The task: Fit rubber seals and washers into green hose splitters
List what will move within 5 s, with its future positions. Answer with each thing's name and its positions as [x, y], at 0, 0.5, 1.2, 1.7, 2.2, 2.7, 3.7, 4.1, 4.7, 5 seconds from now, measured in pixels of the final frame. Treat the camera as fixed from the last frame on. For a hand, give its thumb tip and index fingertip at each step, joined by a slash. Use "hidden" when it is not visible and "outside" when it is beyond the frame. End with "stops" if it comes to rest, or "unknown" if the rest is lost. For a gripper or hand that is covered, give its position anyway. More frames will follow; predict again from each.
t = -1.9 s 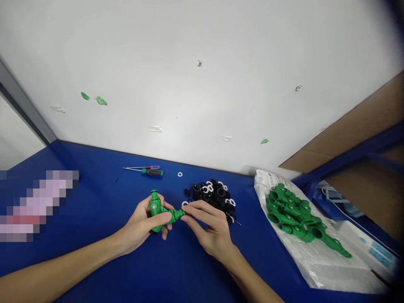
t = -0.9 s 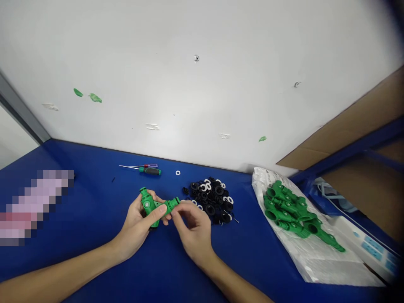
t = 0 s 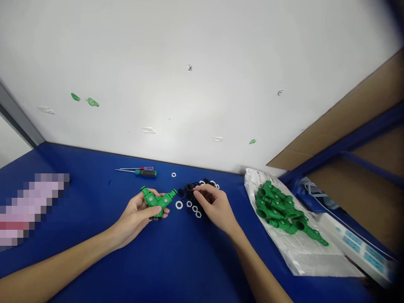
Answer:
green Y-shaped hose splitter: [158, 203] [152, 200] [153, 201] [156, 203] [157, 215] [159, 219] stops
left hand: [163, 205]/[159, 197] [160, 202]/[152, 195] [160, 202]/[153, 195] [158, 205]/[157, 195] [166, 217]/[166, 209] [166, 222]/[169, 209] [168, 224]/[171, 214] [168, 220]/[171, 207] [166, 225]/[171, 208] [168, 224]/[172, 214]
right hand: [194, 191]/[191, 193] [204, 193]/[199, 190] [194, 194]/[190, 196] [190, 192]/[188, 190] [164, 213]/[162, 210] [169, 214]/[162, 210] [165, 216]/[164, 226] [167, 213]/[161, 214] [165, 218]/[163, 215] [167, 218]/[158, 211]

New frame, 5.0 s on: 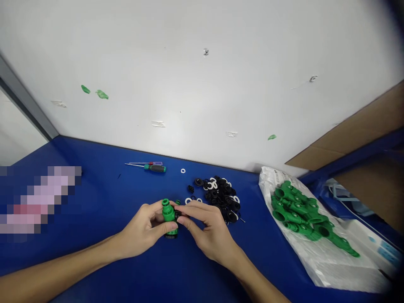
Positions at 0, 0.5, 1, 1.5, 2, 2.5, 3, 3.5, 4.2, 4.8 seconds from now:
green Y-shaped hose splitter: [170, 217] [168, 213] [168, 216] [169, 226] [172, 238] [171, 232] [173, 220] [173, 219] stops
black valve knob: [177, 215] [177, 213] [177, 215] [175, 222] [176, 228] [177, 225] [180, 208] [183, 208] [182, 209] [180, 213]
left hand: [178, 222]/[183, 212] [177, 221]/[180, 204] [176, 225]/[179, 204] [179, 236]/[185, 215] [176, 236]/[187, 234] [180, 230]/[184, 227] [179, 227]/[172, 192] [177, 228]/[174, 192] [173, 218]/[175, 191] [174, 222]/[181, 207]
right hand: [178, 216]/[169, 209] [178, 214]/[171, 205] [178, 220]/[171, 211] [183, 226]/[171, 226] [183, 228]/[176, 237] [179, 230]/[174, 224] [180, 208]/[176, 207] [183, 213]/[180, 204] [181, 217]/[183, 217] [179, 214]/[179, 222]

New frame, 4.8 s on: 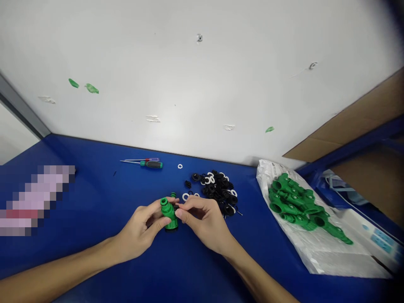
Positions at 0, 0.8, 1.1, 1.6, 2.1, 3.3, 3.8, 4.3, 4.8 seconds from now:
green Y-shaped hose splitter: [169, 213] [166, 209] [166, 205] [165, 207] [167, 209] [163, 217] [164, 219] [163, 216] [162, 215]
black valve knob: [176, 209] [170, 202] [162, 200] [159, 205] [163, 208] [171, 223] stops
black valve knob: [187, 184] [187, 184] [189, 185] [194, 194] [180, 205] [173, 205] stops
left hand: [170, 217]/[178, 203] [169, 208]/[172, 198] [166, 206]/[162, 197] [168, 215]/[162, 206] [159, 193]/[170, 206] [172, 239]/[164, 188] [167, 242]/[166, 190] [169, 238]/[167, 190] [162, 236]/[168, 188]
right hand: [175, 210]/[176, 218] [182, 197]/[178, 193] [190, 186]/[188, 182] [193, 187]/[189, 193] [183, 205]/[179, 202] [172, 208]/[173, 204] [172, 208]/[176, 219] [170, 209]/[171, 213] [169, 210]/[168, 209]

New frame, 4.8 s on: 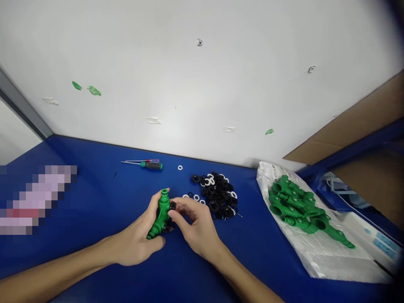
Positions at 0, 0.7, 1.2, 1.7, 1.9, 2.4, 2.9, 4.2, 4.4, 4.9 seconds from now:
green Y-shaped hose splitter: [162, 216] [165, 221] [161, 231] [161, 226] [161, 225] [161, 222] [161, 229] [159, 216] [160, 215] [162, 218]
black valve knob: [169, 225] [162, 228] [159, 227] [157, 229] [157, 232] [154, 228] [154, 236] [154, 217] [155, 217] [156, 223]
black valve knob: [172, 205] [173, 213] [172, 214] [171, 215] [170, 216] [171, 217] [172, 220] [168, 206] [169, 205] [170, 210]
small metal screw: [240, 215] [240, 215] [240, 215] [240, 215] [240, 215] [240, 215] [240, 215] [240, 217] [246, 217] [178, 218]
left hand: [162, 237]/[168, 189] [159, 236]/[178, 202] [159, 216]/[176, 221] [164, 213]/[182, 205] [164, 217]/[181, 200] [160, 214]/[180, 198] [159, 219]/[180, 203] [156, 195]/[171, 194] [157, 195]/[171, 195] [159, 198]/[173, 195]
right hand: [169, 211]/[168, 210] [183, 212]/[164, 213] [186, 219]/[163, 222] [171, 224]/[166, 215] [171, 224]/[164, 218] [172, 219]/[172, 192] [169, 222]/[165, 203] [240, 214]/[241, 219] [244, 209]/[243, 215] [179, 211]/[181, 216]

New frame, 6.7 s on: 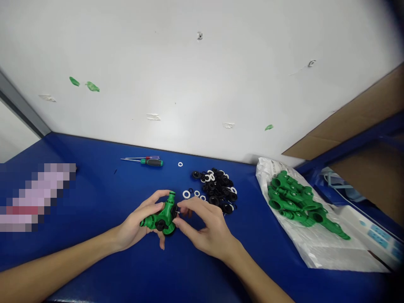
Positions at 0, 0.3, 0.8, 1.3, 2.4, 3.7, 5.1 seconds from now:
green Y-shaped hose splitter: [163, 218] [164, 219] [164, 218] [164, 218] [164, 216] [161, 210] [158, 200]
black valve knob: [160, 225] [161, 226] [160, 226] [161, 226] [161, 223] [158, 213] [156, 205]
black valve knob: [175, 211] [174, 212] [174, 213] [175, 213] [174, 211] [170, 201] [167, 193]
small metal screw: [178, 212] [177, 213] [178, 213] [178, 212] [173, 212] [171, 201] [171, 192]
red and purple handled screwdriver: [148, 157] [148, 157] [148, 157] [148, 157] [148, 158] [219, 185] [207, 195]
left hand: [165, 201]/[175, 193] [166, 202]/[176, 193] [166, 202]/[175, 194] [166, 202]/[174, 195] [166, 201]/[175, 194] [162, 192]/[172, 189] [159, 186]/[167, 180]
right hand: [178, 217]/[175, 213] [178, 216]/[174, 212] [181, 213]/[176, 215] [181, 212]/[177, 216] [151, 155]/[151, 152] [228, 183]/[225, 182] [215, 199]/[212, 196]

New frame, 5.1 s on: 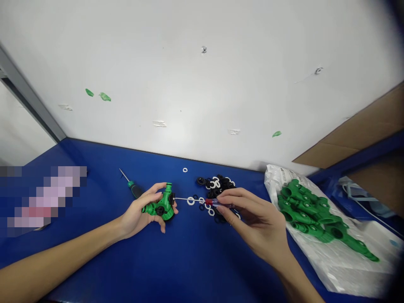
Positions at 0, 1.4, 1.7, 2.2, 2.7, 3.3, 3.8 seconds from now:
red and purple handled screwdriver: [210, 202] [208, 209] [208, 210] [206, 209] stops
right hand: [220, 207]/[216, 204] [211, 208]/[210, 208] [210, 209]/[210, 209] [209, 209]/[207, 202] [207, 212]/[205, 204] [206, 211]/[204, 208] [207, 204]/[210, 215]

